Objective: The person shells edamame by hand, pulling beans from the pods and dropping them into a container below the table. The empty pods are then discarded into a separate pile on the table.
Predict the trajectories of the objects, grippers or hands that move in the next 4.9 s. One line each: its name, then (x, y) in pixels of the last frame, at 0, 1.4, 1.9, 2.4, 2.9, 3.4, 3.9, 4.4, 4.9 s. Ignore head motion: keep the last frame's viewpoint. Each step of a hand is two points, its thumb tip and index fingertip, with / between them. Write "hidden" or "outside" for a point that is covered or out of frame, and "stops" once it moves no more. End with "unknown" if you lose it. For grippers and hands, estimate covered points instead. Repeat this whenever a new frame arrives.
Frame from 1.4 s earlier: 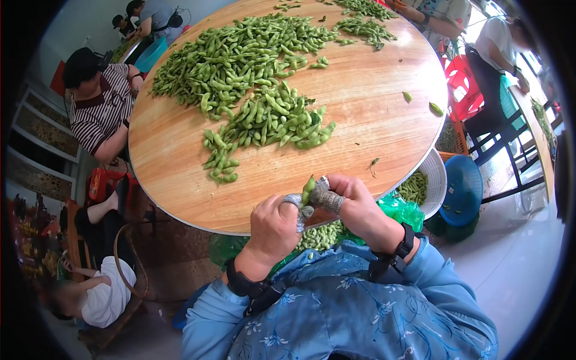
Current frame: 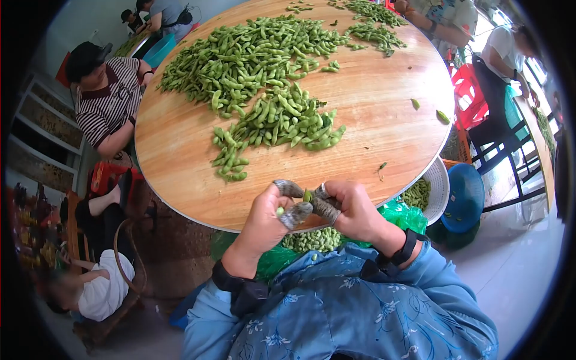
green edamame pod: (307, 195) (423, 159) hidden hidden hidden hidden hidden hidden hidden
green edamame pod: hidden hidden (279, 192) (297, 195) (264, 180) (274, 199) (290, 203) (302, 206) (313, 212)
short edamame pod with stem: hidden hidden (290, 216) hidden hidden hidden hidden (352, 224) (342, 161)
left hand: (307, 205)/(303, 196) (252, 187)/(248, 179) (272, 188)/(269, 178) (304, 200)/(307, 187) (268, 188)/(271, 177) (272, 208)/(270, 196) (286, 211)/(285, 200) (294, 212)/(295, 204) (313, 214)/(312, 202)
right hand: (318, 208)/(316, 206) (432, 157)/(433, 147) (318, 201)/(309, 189) (313, 198)/(310, 191) (361, 240)/(359, 236) (339, 219)/(332, 202) (341, 213)/(333, 196) (369, 232)/(367, 221) (325, 205)/(321, 201)

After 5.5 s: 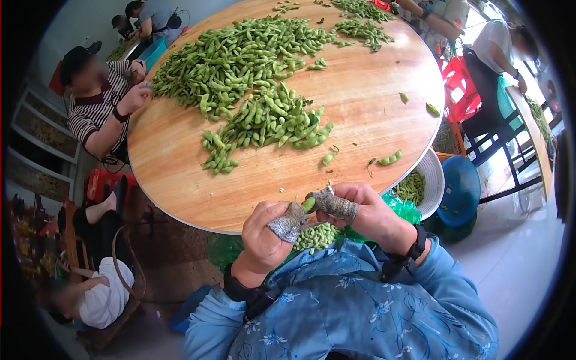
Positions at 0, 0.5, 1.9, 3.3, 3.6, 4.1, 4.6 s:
green edamame pod: (309, 204) (310, 211) (297, 216) hidden hidden hidden hidden
short edamame pod with stem: (328, 158) (328, 158) (328, 158) (328, 189) (328, 197) (321, 199) (318, 195)
left hand: (296, 215)/(293, 208) (293, 223)/(293, 213) (294, 212)/(297, 207) (318, 203)/(320, 200) (324, 209)/(323, 211) (317, 213)/(321, 213) (314, 212)/(315, 196)
right hand: (326, 200)/(315, 209) (322, 204)/(312, 212) (315, 220)/(311, 214) (342, 195)/(330, 200) (337, 204)/(327, 206) (322, 210)/(318, 210) (322, 203)/(316, 204)

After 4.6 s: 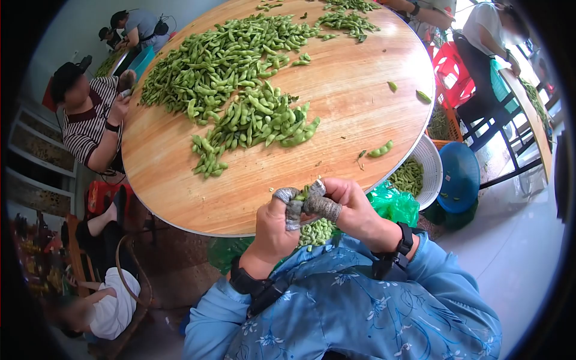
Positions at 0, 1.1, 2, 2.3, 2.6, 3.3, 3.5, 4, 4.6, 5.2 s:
short edamame pod with stem: (303, 193) (436, 116) hidden hidden hidden hidden hidden hidden hidden hidden
left hand: (303, 210)/(302, 194) (289, 228)/(298, 221) (290, 150)/(286, 142) (297, 184)/(298, 182) (304, 199)/(308, 194) (298, 204)/(299, 189) (301, 197)/(298, 188) (301, 205)/(298, 211) (299, 211)/(302, 211) (297, 202)/(294, 196)
right hand: (309, 201)/(303, 202) (440, 140)/(441, 129) (352, 165)/(346, 153) (319, 174)/(309, 165) (315, 182)/(304, 172) (397, 145)/(397, 134) (394, 160)/(390, 147) (320, 204)/(310, 201) (317, 206)/(307, 203) (309, 196)/(300, 193)

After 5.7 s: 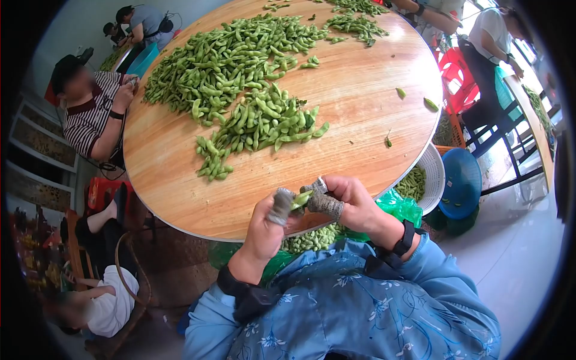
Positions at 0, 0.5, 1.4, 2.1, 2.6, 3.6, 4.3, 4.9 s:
green edamame pod: (301, 199) (300, 202) (428, 152) hidden hidden hidden hidden hidden
green edamame pod: hidden hidden hidden (305, 171) (320, 193) (307, 196) (304, 192) (463, 163)
left hand: (288, 194)/(304, 204) (297, 208)/(301, 207) (296, 157)/(293, 143) (294, 177)/(302, 168) (311, 201)/(307, 187) (292, 194)/(302, 189) (298, 206)/(302, 185) (294, 241)/(296, 237)
right hand: (311, 204)/(304, 200) (309, 214)/(309, 210) (426, 157)/(428, 148) (378, 173)/(370, 162) (331, 200)/(317, 201) (320, 209)/(321, 202) (319, 198)/(317, 199) (465, 161)/(465, 155)

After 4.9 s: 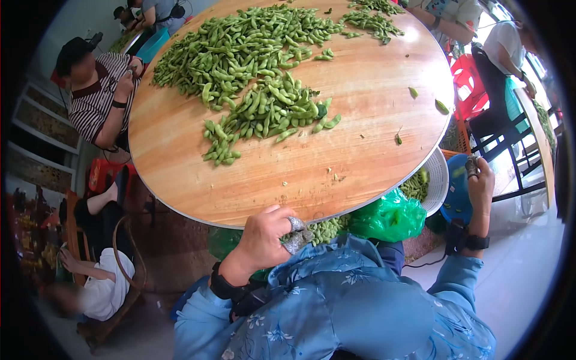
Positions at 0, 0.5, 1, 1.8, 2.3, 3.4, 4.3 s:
green edamame pod: hidden hidden (317, 179) (320, 177) (317, 183) (313, 199) (311, 185)
left hand: (300, 231)/(302, 227) (284, 135)/(279, 127) (300, 179)/(305, 181) (315, 185)/(312, 181) (296, 183)/(306, 184) (307, 206)/(307, 204) (301, 192)/(303, 174)
right hand: (472, 165)/(472, 160) (447, 164)/(446, 154) (331, 186)/(318, 180) (326, 183)/(318, 179) (327, 192)/(316, 187) (320, 202)/(310, 197) (318, 190)/(318, 184)

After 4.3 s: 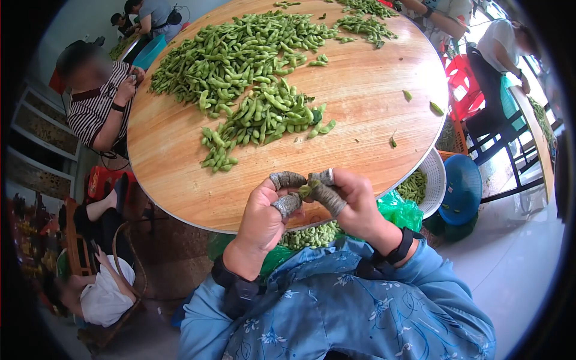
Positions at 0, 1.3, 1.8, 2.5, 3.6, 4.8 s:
green edamame pod: hidden hidden (297, 179) (302, 187) (306, 186) (298, 192)
left hand: (297, 196)/(299, 179) (209, 145)/(212, 137) (285, 189)/(286, 173) (298, 205)/(294, 190) (297, 199)/(296, 193) (295, 197)/(285, 187)
right hand: (313, 195)/(313, 189) (429, 174)/(427, 169) (315, 186)/(302, 183) (318, 188)/(308, 191) (314, 193)/(306, 193) (309, 197)/(308, 200)

